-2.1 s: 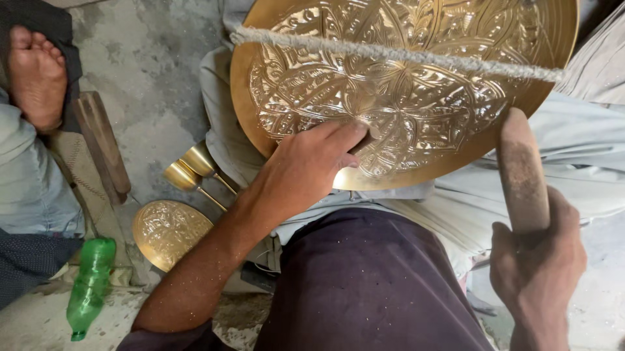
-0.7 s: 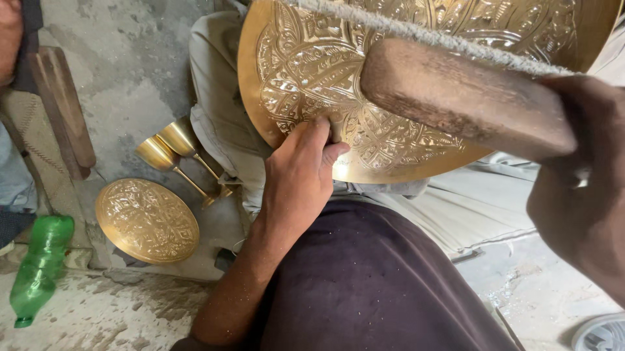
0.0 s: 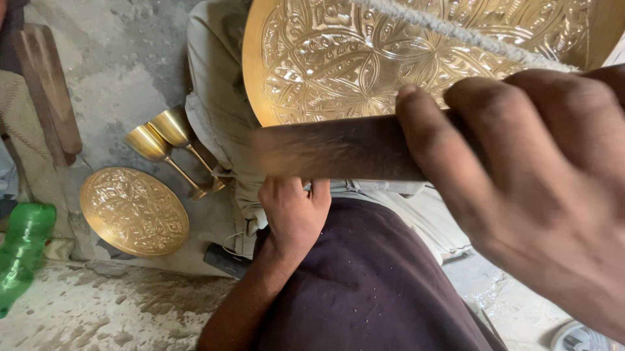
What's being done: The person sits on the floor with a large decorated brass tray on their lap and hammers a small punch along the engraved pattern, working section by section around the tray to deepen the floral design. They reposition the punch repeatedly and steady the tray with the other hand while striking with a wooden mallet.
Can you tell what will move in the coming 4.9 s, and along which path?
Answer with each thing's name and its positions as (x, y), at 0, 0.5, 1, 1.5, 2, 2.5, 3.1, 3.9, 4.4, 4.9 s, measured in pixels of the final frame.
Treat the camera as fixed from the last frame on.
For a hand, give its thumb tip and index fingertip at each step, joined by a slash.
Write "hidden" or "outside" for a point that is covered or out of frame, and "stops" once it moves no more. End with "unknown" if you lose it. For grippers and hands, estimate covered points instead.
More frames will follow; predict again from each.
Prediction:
wooden mallet stick: (430, 144) (413, 166) (428, 134) (436, 132) (522, 135) (497, 150) (477, 135) (547, 228) (566, 218) (510, 156)
small engraving punch: (306, 183) (303, 178) (301, 172) (332, 152) (369, 129) (322, 156) (338, 155) (429, 162) (407, 150) (375, 138)
left hand: (326, 165)/(311, 161) (322, 166)/(314, 165) (323, 157)/(304, 154) (341, 156)/(328, 148) (371, 155)/(361, 132) (350, 160)/(325, 152) (358, 158)/(341, 148) (404, 164)/(421, 157) (386, 163)/(415, 132) (376, 161)/(370, 130)
right hand: (459, 136)/(420, 77) (464, 151)/(432, 94) (518, 125)/(486, 63) (524, 147)/(497, 77) (584, 179)/(607, 104) (577, 148)/(586, 96) (556, 147)/(550, 76) (519, 261)/(545, 226) (531, 238)/(597, 204) (552, 182)/(552, 121)

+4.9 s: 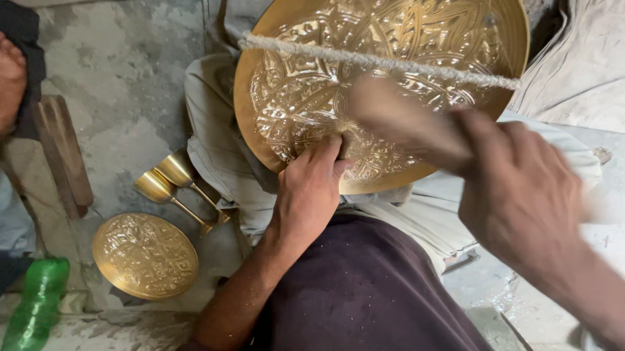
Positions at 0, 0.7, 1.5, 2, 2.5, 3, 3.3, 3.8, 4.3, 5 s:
wooden mallet stick: (449, 141) (466, 129) (330, 203) (384, 187) (392, 181) (406, 162) (475, 173) (503, 244) (440, 181) (476, 221)
small engraving punch: (345, 142) (333, 148) hidden hidden hidden (316, 171) (327, 162) (314, 165) (313, 173) (369, 172)
left hand: (349, 161)/(340, 136) (346, 161)/(332, 149) (328, 194)/(323, 184) (332, 184)/(318, 179) (326, 193)/(321, 200) (337, 175)/(321, 173) (339, 175)/(327, 165) (333, 177)/(319, 164) (336, 179)/(319, 170) (360, 179)/(372, 164)
right hand: (484, 157)/(471, 110) (518, 142)/(501, 95) (392, 180)/(354, 134) (380, 171)/(336, 132) (453, 164)/(404, 129) (410, 127)/(374, 89) (476, 175)/(459, 143) (468, 257)/(500, 244) (458, 201)/(483, 168) (487, 224)/(496, 198)

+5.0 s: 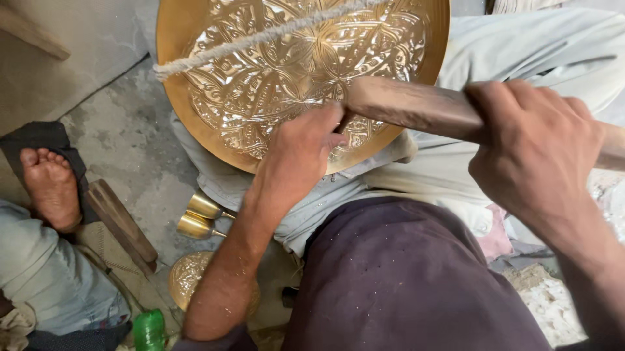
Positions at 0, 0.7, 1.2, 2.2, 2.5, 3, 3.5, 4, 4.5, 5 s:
wooden mallet stick: (478, 119) (496, 153) (454, 119) (533, 164) (502, 173) (543, 90) (500, 164) (499, 199) (514, 193) (470, 89)
small engraving punch: (344, 120) (359, 118) (340, 122) (377, 124) (379, 134) (354, 111) (380, 130) (343, 149) (261, 226) (265, 163)
left hand: (339, 131)/(343, 110) (343, 129)/(364, 101) (339, 135)/(339, 110) (363, 136)/(379, 113) (359, 135)/(381, 127) (343, 129)/(352, 107) (359, 136)/(384, 126) (346, 164)/(347, 141) (279, 232)/(258, 210) (284, 153)/(270, 153)
right hand: (494, 117)/(488, 82) (478, 179)/(506, 147) (473, 131)/(462, 106) (484, 185)/(528, 159) (471, 186)/(486, 161) (484, 131)/(524, 93) (474, 176)/(498, 146) (488, 198)/(506, 164) (491, 185)/(514, 154) (463, 119)/(502, 44)

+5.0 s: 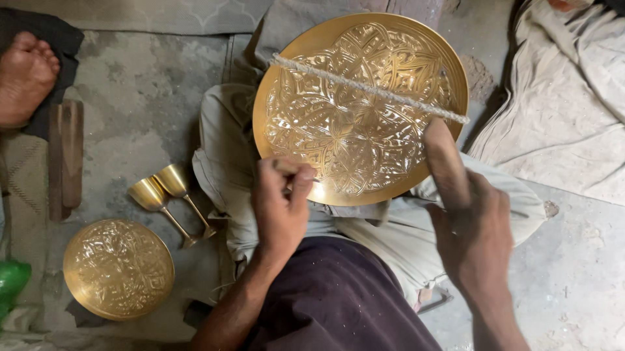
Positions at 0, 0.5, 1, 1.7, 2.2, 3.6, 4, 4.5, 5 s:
wooden mallet stick: (453, 190) (412, 190) (412, 190) (510, 168) (430, 107) (384, 117) (370, 108) (368, 119) (380, 123)
small engraving punch: (289, 170) (234, 161) (226, 175) (314, 164) (313, 161) (314, 167) (312, 163) (312, 167) (311, 171)
left hand: (309, 170)/(297, 165) (255, 162)/(239, 153) (246, 173)/(229, 165) (328, 166)/(319, 158) (330, 166)/(318, 162) (329, 167)/(316, 160) (325, 167)/(315, 158) (322, 167)/(311, 151) (321, 172)/(314, 164)
right hand: (431, 212)/(471, 178) (350, 227)/(341, 197) (355, 232)/(350, 205) (461, 197)/(518, 180) (432, 120)/(397, 95) (423, 118)/(386, 98) (427, 120)/(389, 102) (411, 127)/(381, 100) (429, 135)/(391, 116)

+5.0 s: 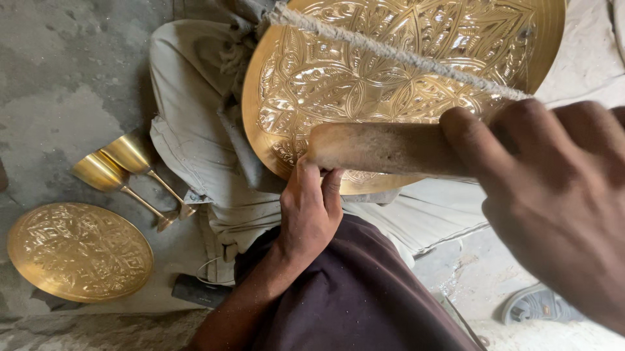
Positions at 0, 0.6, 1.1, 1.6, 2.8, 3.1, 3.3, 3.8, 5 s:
wooden mallet stick: (454, 150) (445, 138) (453, 133) (446, 132) (442, 177) (449, 204) (454, 153) (469, 152) (469, 142)
small engraving punch: (322, 172) (311, 168) (321, 162) (321, 163) (300, 172) (294, 174) (314, 174) (315, 171) (319, 177)
left hand: (334, 173)/(325, 163) (330, 173)/(318, 166) (340, 169)/(327, 163) (341, 170)/(324, 163) (339, 176)/(326, 158) (328, 179)/(310, 171) (335, 173)/(320, 171) (333, 175)/(317, 169) (338, 173)/(321, 166)
right hand: (503, 154)/(453, 122) (509, 166)/(487, 109) (473, 148)/(457, 90) (484, 146)/(458, 86) (481, 182)/(447, 144) (470, 188)/(489, 163) (447, 208)/(502, 146) (490, 152)/(469, 116) (501, 130)/(470, 100)

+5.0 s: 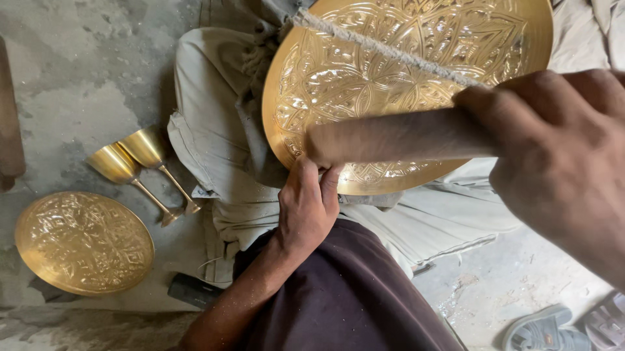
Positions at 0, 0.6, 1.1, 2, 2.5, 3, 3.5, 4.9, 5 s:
wooden mallet stick: (464, 133) (457, 138) (458, 133) (457, 140) (453, 161) (463, 135) (427, 146) (450, 112) (438, 134)
small engraving punch: (321, 169) (322, 169) (323, 165) (323, 166) (321, 167) (310, 162) (318, 164) stops
left hand: (340, 166)/(324, 158) (340, 165)/(325, 161) (340, 169)/(325, 158) (339, 169)/(323, 163) (338, 170)/(325, 153) (326, 169)/(312, 158) (337, 169)/(319, 161) (331, 163)/(316, 152) (331, 164)/(316, 153)
right hand: (494, 122)/(465, 92) (507, 136)/(490, 112) (513, 128)/(474, 95) (497, 138)/(475, 98) (495, 160)/(474, 128) (488, 173)/(502, 116) (464, 172)/(443, 108) (465, 157)/(481, 100) (468, 157)/(446, 100)

